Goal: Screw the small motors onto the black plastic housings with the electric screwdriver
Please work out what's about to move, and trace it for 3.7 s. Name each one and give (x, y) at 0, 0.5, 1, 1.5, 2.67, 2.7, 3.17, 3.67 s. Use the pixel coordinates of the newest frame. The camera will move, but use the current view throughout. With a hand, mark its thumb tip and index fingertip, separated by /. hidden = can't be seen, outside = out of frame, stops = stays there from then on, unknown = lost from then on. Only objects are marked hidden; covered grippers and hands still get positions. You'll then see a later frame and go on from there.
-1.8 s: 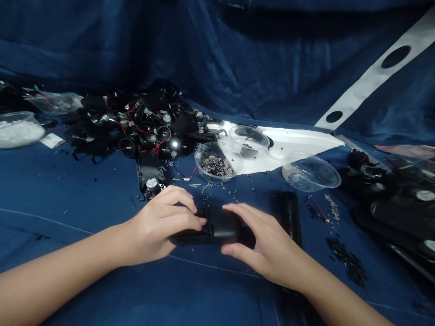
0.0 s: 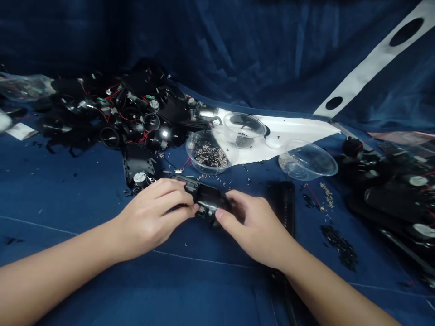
black plastic housing: (206, 199) (212, 217) (214, 220) (215, 212) (206, 220) (207, 221) (208, 208) outside
left hand: (190, 210)/(195, 214) (192, 232)/(202, 232) (192, 225)/(199, 231) (196, 214)/(205, 217) (212, 243)/(207, 199) (211, 242)/(206, 199) (187, 206)/(189, 171) (60, 28)/outside
right hand: (217, 211)/(221, 218) (213, 235)/(202, 198) (221, 242)/(214, 214) (223, 179)/(213, 202) (211, 256)/(205, 207) (210, 256)/(205, 207) (214, 248)/(213, 187) (216, 220)/(218, 178)

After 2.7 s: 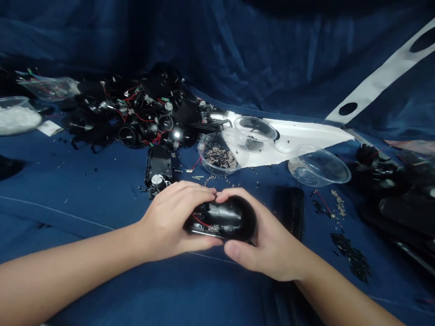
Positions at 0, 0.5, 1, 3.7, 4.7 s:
black plastic housing: (219, 218) (220, 206) outside hidden hidden
round black motor with silver center and red wires: hidden outside outside (220, 225) (232, 230)
left hand: (222, 239)/(219, 197) (198, 204)/(203, 170) (98, 39)/(54, 16) (222, 216)/(232, 221) (196, 198)/(203, 181)
right hand: (222, 251)/(217, 206) (225, 244)/(227, 186) (227, 219)/(230, 179) unknown

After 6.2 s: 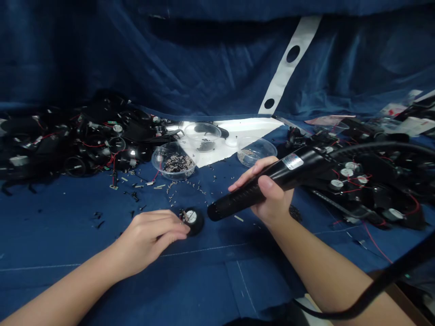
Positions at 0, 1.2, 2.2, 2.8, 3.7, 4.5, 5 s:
black corded electric screwdriver: (266, 184) (265, 184) (271, 182) (258, 175) (258, 188) (249, 186) (257, 176)
left hand: (183, 229)/(189, 233) (184, 231)/(190, 236) (187, 243)/(191, 242) (169, 200)/(172, 202) (161, 241)/(159, 239) (165, 237)/(165, 236) (180, 224)/(185, 204)
right hand: (253, 174)/(255, 172) (251, 177)/(251, 173) (262, 170)/(257, 169) (238, 177)/(235, 171) (286, 161)/(255, 164) (275, 162)/(249, 167) unknown

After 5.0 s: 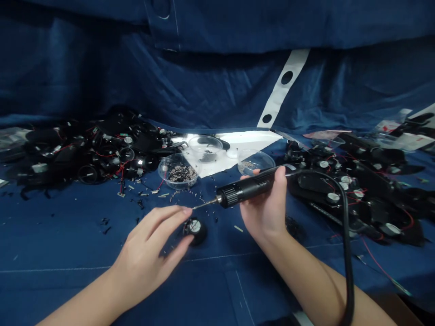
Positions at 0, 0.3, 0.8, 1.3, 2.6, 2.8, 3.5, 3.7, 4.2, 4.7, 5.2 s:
round black motor with silver center and red wires: (195, 230) (195, 230) (195, 230) (195, 233) (196, 234) (195, 234) (199, 234) (200, 236) (195, 239) (199, 239) (194, 241)
black corded electric screwdriver: (252, 189) (254, 184) (256, 184) (256, 185) (255, 185) (255, 186) (256, 184) (255, 186) (255, 184) (257, 182) (258, 181)
small silver metal piece: hidden hidden hidden hidden (189, 244) (189, 243) (197, 248) (193, 246) (181, 233) hidden hidden
left hand: (184, 231)/(189, 211) (183, 231)/(194, 219) (175, 233)/(189, 219) (172, 232)/(183, 232) (187, 228)/(187, 229) (176, 235)/(185, 222) (189, 252)/(196, 249) (190, 251)/(194, 254) (174, 236)/(182, 226) (179, 249)/(179, 233) (170, 245)/(165, 236)

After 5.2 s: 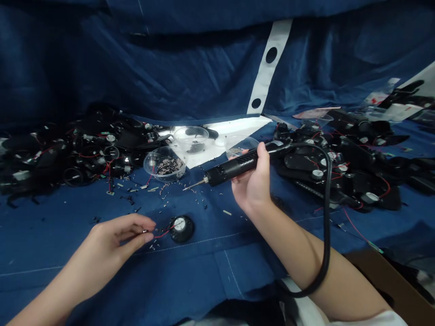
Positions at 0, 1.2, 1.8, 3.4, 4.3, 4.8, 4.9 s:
round black motor with silver center and red wires: (181, 228) (181, 230) (182, 225) (191, 221) stops
black corded electric screwdriver: (238, 166) (248, 159) (248, 161) (242, 170) (232, 177) (227, 187) (221, 178)
left hand: (156, 234)/(153, 227) (167, 234)/(177, 223) (161, 241)/(181, 240) (186, 230)/(189, 234) stops
right hand: (262, 139)/(244, 153) (276, 136)/(255, 149) (277, 136)/(253, 150) (254, 145)/(231, 154) (221, 171)/(217, 168) (210, 203)/(206, 181) (203, 197)/(196, 178)

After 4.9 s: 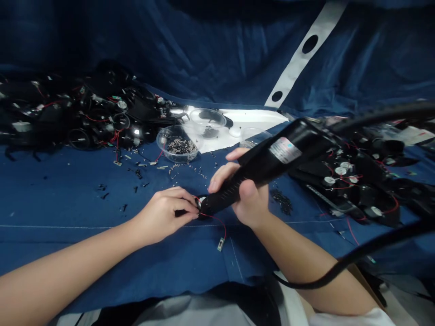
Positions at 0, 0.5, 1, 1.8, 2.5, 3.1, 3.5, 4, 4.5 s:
round black motor with silver center and red wires: (202, 204) (201, 210) (201, 212) (203, 211) (203, 213) (202, 213) (202, 213) (203, 213) (202, 206)
black corded electric screwdriver: (265, 165) (246, 161) (249, 166) (253, 160) (249, 162) (254, 165) (253, 161) (257, 161) (288, 139)
left hand: (197, 212)/(200, 217) (197, 212)/(198, 218) (193, 210)/(198, 214) (195, 209)/(199, 212) (193, 208)/(197, 213) (196, 215)/(199, 215) (196, 213)/(199, 218) (196, 216)/(198, 217) (180, 214)/(190, 199)
right hand: (243, 181)/(229, 161) (219, 208)/(203, 170) (224, 214)/(203, 171) (233, 193)/(210, 163) (229, 194)/(211, 163) (218, 210)/(208, 171) (230, 193)/(212, 166) (235, 190)/(213, 164) (282, 131)/(265, 131)

